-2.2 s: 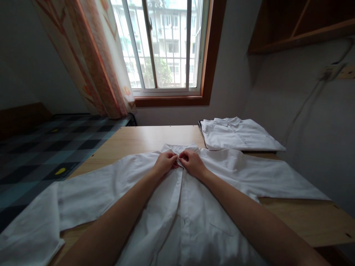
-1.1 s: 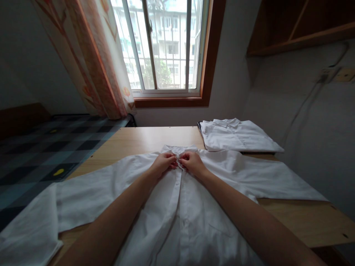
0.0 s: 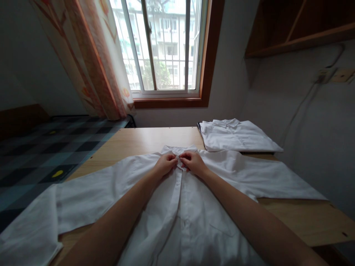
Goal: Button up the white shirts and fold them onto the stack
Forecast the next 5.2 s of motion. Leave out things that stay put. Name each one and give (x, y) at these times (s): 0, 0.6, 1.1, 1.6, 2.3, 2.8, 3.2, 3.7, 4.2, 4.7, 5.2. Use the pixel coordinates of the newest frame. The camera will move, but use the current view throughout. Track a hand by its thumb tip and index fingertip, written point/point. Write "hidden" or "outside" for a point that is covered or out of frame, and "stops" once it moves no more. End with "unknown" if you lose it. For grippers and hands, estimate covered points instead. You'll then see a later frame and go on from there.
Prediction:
left hand: (178, 161)/(176, 163) (172, 156)/(174, 155) (174, 161)/(176, 158) (176, 157)/(175, 162) (182, 164)/(179, 153) (182, 165)/(185, 158) (181, 166)/(183, 156) (181, 165)/(186, 157) (179, 160)/(181, 153) (162, 153)/(161, 152) (158, 143)/(156, 144)
right hand: (180, 159)/(178, 159) (185, 159)/(181, 159) (183, 162)/(179, 163) (184, 162)/(178, 162) (198, 152)/(194, 146) (199, 152)/(195, 152) (193, 149)/(195, 147) (192, 143)/(192, 142) (193, 148)/(194, 147) stops

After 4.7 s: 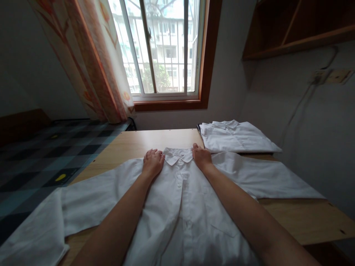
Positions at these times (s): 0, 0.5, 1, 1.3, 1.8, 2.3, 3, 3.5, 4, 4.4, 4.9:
white long-sleeved shirt: (186, 205) (185, 203) (187, 203) (187, 202) (189, 192) (190, 195) (192, 200) (193, 202) (191, 197) stops
left hand: (164, 156)/(162, 154) (160, 146)/(158, 147) (165, 138)/(161, 139) (163, 138)/(161, 138) (161, 133)/(160, 133) (169, 149)/(171, 140) (181, 164)/(184, 157) (182, 165)/(184, 157) (182, 165)/(183, 157) (163, 153)/(165, 149) (166, 156)/(163, 148)
right hand: (194, 150)/(195, 149) (193, 148)/(197, 149) (212, 145)/(216, 146) (219, 145)/(219, 149) (214, 128)/(213, 128) (199, 147)/(194, 144) (188, 178)/(186, 167) (192, 173)/(190, 167) (200, 156)/(200, 149) stops

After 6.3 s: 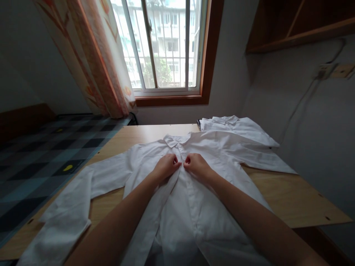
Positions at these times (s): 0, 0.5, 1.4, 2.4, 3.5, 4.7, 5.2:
left hand: (179, 163)/(177, 165) (181, 160)/(179, 165) (182, 160)/(180, 164) (184, 156)/(181, 162) (184, 161)/(182, 165) stops
right hand: (185, 164)/(185, 165) (184, 160)/(184, 161) (181, 161)/(185, 162) (184, 157)/(186, 157) (182, 161)/(184, 160) stops

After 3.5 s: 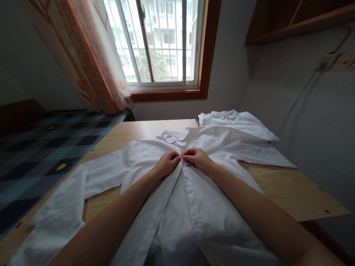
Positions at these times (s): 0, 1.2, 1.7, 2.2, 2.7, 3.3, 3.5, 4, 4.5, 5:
left hand: (182, 157)/(180, 162) (182, 156)/(180, 161) (180, 156)/(179, 158) (181, 156)/(179, 158) (184, 155)/(178, 157) (183, 156)/(179, 157) (182, 156)/(179, 158) (179, 157)/(178, 153) (183, 161)/(184, 153) (182, 159)/(179, 148)
right hand: (180, 158)/(182, 157) (181, 160)/(182, 160) (181, 160)/(182, 159) (181, 160)/(181, 159) (182, 154)/(184, 160) (183, 155)/(184, 160) (182, 154)/(184, 160) (182, 156)/(183, 161) (187, 155)/(185, 148) (183, 158)/(184, 149)

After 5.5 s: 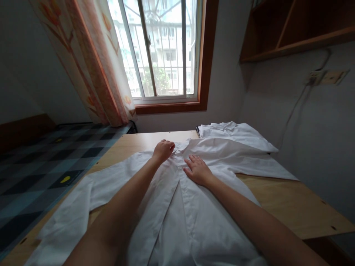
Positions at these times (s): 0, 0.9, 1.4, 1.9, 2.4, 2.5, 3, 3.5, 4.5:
left hand: (174, 147)/(175, 149) (180, 146)/(178, 148) (176, 144)/(175, 137) (177, 164)/(176, 155) (174, 154)/(172, 146) (175, 153)/(171, 146) (174, 152)/(171, 145) (178, 157)/(173, 151) (177, 154)/(172, 147)
right hand: (184, 169)/(185, 160) (183, 171)/(182, 163) (182, 171)/(181, 163) (192, 139)/(196, 139) (190, 138)/(192, 139) (189, 135)/(190, 136) (181, 149)/(181, 147) (176, 152)/(181, 146) (180, 163)/(181, 155)

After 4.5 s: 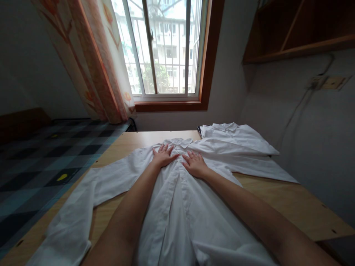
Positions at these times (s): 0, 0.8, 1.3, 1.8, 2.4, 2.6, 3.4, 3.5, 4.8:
white long-sleeved shirt: (184, 192) (184, 195) (186, 198) (185, 202) (181, 191) (180, 190) (186, 186) stops
left hand: (178, 154)/(173, 147) (177, 160)/(179, 154) (179, 162)/(180, 155) (172, 174)/(174, 168) (170, 163)/(172, 156) (170, 163)/(172, 156) (172, 159)/(173, 153) (173, 157)/(173, 151) (173, 159)/(173, 161)
right hand: (182, 163)/(182, 155) (179, 172)/(179, 161) (184, 179)/(182, 167) (186, 179)/(183, 168) (182, 165)/(182, 156) (195, 152)/(191, 146) (218, 106)/(218, 108) (212, 107)/(213, 108) (181, 165)/(186, 163)

